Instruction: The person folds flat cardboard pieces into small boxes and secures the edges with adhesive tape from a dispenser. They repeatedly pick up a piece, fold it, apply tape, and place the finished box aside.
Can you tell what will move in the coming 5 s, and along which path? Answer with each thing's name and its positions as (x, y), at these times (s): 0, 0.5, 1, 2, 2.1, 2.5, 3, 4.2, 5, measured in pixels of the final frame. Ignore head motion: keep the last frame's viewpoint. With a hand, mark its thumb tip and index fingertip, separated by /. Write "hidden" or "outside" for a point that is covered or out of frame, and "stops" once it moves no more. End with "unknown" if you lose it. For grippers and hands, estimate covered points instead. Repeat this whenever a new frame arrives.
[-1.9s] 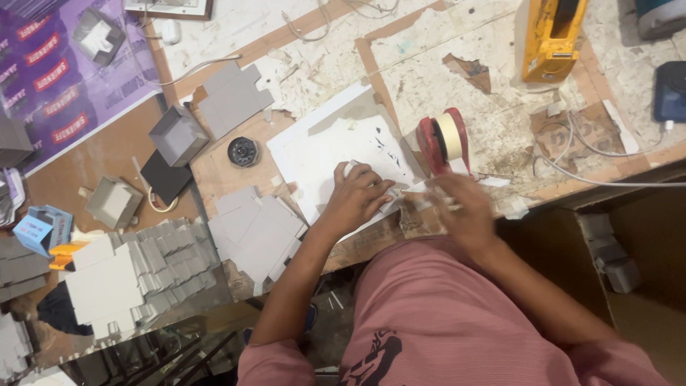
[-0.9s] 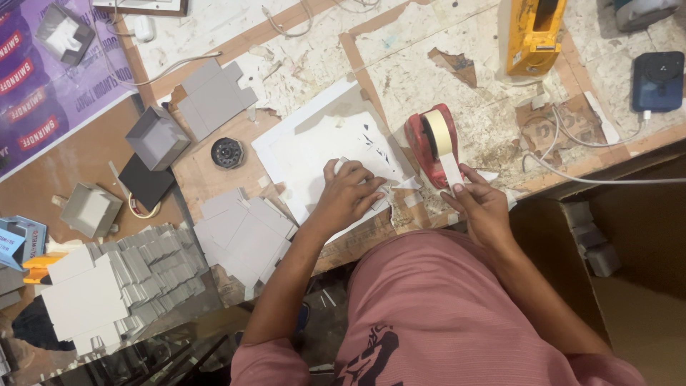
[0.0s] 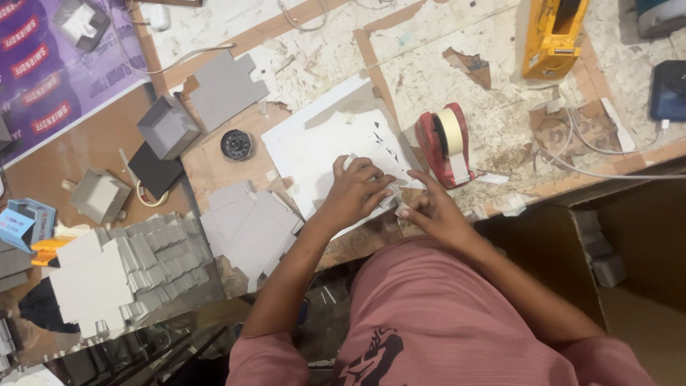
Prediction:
small grey cardboard box: (370, 180) (369, 182) (369, 185) (431, 202) (480, 211) hidden hidden hidden hidden
small grey cardboard box: (254, 229) (254, 229) (254, 229) (254, 229) (254, 229) (254, 232) (257, 236) (344, 196) (356, 189)
left hand: (389, 195)/(392, 181) (385, 192)/(391, 175) (384, 185)/(390, 176) (404, 265)/(404, 266) (352, 231)/(346, 219) (273, 231)/(232, 208) (272, 228)/(235, 211) (328, 195)/(315, 174) (355, 190)/(353, 166)
right hand: (402, 214)/(409, 173) (389, 201)/(396, 188) (395, 204)/(390, 200) (459, 241)/(452, 223) (511, 262)/(509, 233) (581, 303)/(591, 280) (477, 243)/(489, 217) (384, 178)/(379, 157) (381, 190)/(371, 162)

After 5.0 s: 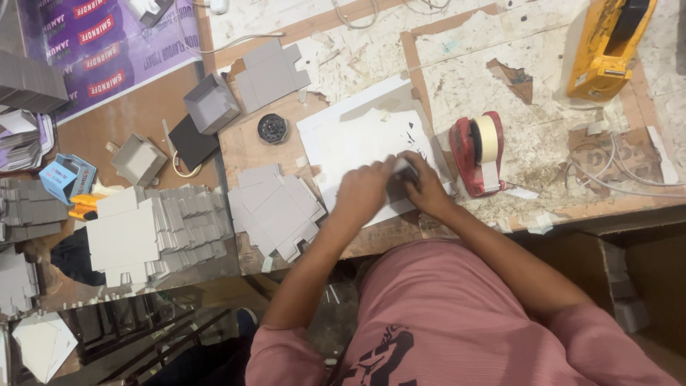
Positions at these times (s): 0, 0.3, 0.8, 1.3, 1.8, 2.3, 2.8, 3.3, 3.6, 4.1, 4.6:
small grey cardboard box: (390, 177) (385, 174) (386, 161) (394, 156) (399, 157) (400, 159) (408, 163) stops
left hand: (386, 182)/(388, 158) (353, 171)/(350, 152) (367, 177)/(355, 153) (405, 171)/(404, 136) (400, 172)/(411, 146) (401, 172)/(410, 147) (407, 176)/(413, 149) stops
right hand: (410, 187)/(405, 158) (416, 157)/(423, 124) (418, 164)/(407, 139) (415, 168)/(411, 133) (413, 171)/(406, 144) (411, 174)/(411, 140) (494, 169)/(493, 171) (491, 181)/(487, 192) (490, 195)/(486, 197) (510, 207)/(516, 201) (487, 173)/(517, 149)

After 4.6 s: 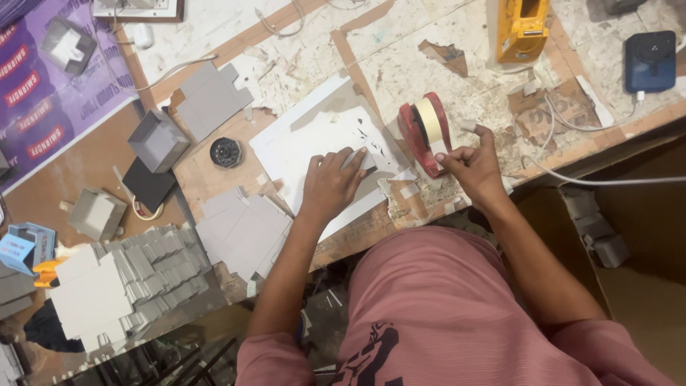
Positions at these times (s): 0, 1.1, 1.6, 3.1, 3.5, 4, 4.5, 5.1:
left hand: (364, 173)/(363, 149) (364, 175)/(364, 151) (364, 175)/(363, 151) (363, 178)/(356, 148) (365, 178)/(357, 149) (364, 177)/(357, 147) (365, 178)/(356, 147) (361, 170)/(345, 141)
right hand: (441, 156)/(464, 128) (453, 178)/(475, 151) (424, 203)/(432, 168) (374, 155)/(376, 107) (373, 159)/(371, 110) (363, 162)/(362, 116) (369, 153)/(373, 128) (374, 165)/(389, 141)

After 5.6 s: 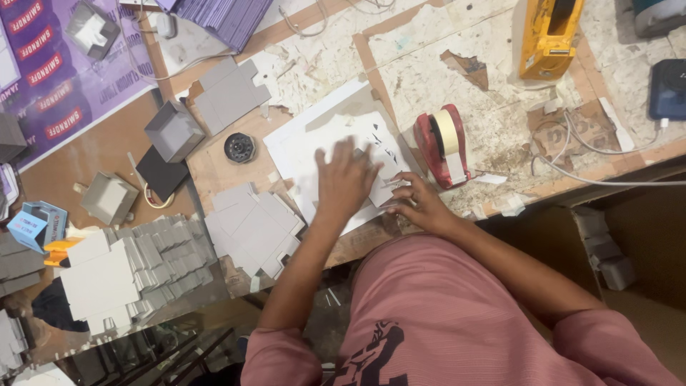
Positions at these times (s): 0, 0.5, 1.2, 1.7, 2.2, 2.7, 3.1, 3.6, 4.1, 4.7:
small grey cardboard box: (373, 187) (373, 177) (373, 172) (371, 172) (371, 170) (366, 174) (363, 178) (361, 192) (359, 185) (361, 185)
left hand: (383, 165)/(370, 143) (384, 204)/(390, 173) (386, 198)/(392, 169) (386, 199)/(390, 167) (363, 197)/(363, 163) (355, 198)/(347, 166) (353, 215)/(350, 185) (367, 219)/(364, 189) (378, 208)/(377, 178) (378, 208)/(379, 179)
right hand: (393, 207)/(392, 180) (392, 192)/(396, 157) (393, 187)/(402, 151) (393, 185)/(399, 149) (389, 182)/(403, 142) (393, 180)/(403, 145) (401, 193)/(406, 163) (396, 196)/(397, 171) (385, 190)/(383, 169) (384, 192)/(385, 170)

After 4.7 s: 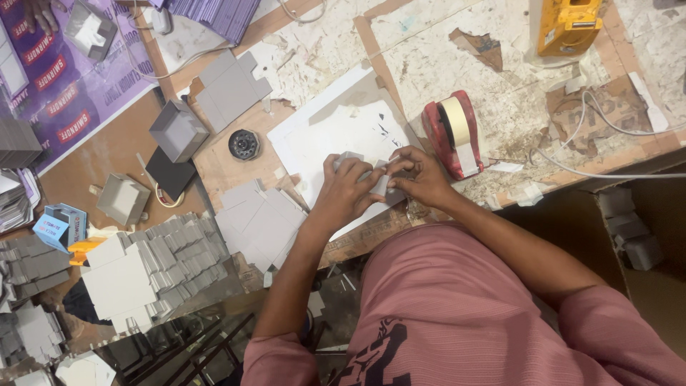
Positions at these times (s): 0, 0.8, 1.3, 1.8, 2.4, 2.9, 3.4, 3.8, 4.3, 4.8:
small grey cardboard box: (364, 177) (359, 175) (363, 173) (367, 168) (367, 170) (365, 173) (367, 171) (351, 169) (369, 186) (353, 163)
left hand: (382, 201)/(382, 171) (380, 206)/(379, 181) (383, 198)/(386, 169) (388, 187)/(394, 159) (386, 187)/(394, 159) (385, 186)/(391, 156) (388, 182)/(380, 143) (352, 149)/(347, 151) (361, 153)/(364, 159) (347, 160)/(344, 152)
right hand: (389, 182)/(390, 160) (390, 195)/(390, 169) (392, 184)/(394, 161) (393, 172)/(399, 148) (397, 177)/(406, 138) (390, 172)/(397, 150) (392, 168)/(387, 161) (375, 196)/(375, 155) (379, 204)/(370, 149) (382, 177)/(381, 146)

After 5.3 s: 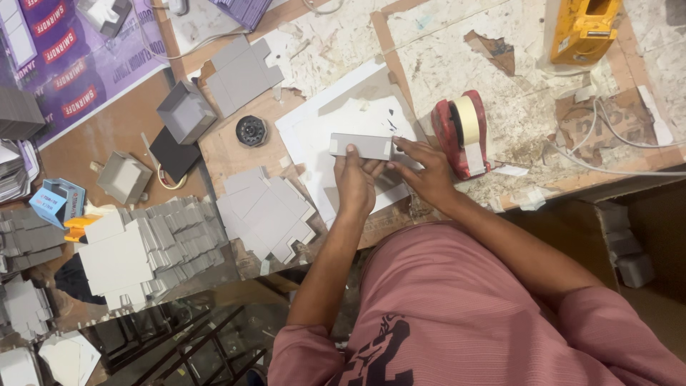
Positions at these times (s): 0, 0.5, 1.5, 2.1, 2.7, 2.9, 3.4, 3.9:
small grey cardboard box: (361, 149) (359, 154) (352, 176) (382, 164) stops
left hand: (349, 148)/(356, 138) (345, 153)/(356, 144) (353, 199)/(324, 179) (354, 172)/(356, 147) (395, 174)/(396, 144) stops
right hand: (390, 165)/(394, 136) (389, 163)/(386, 140) (375, 167)/(361, 145) (398, 181)/(398, 140) (408, 167)/(407, 145) (408, 165)/(405, 148) (428, 184)/(426, 165) (484, 153)/(473, 160)

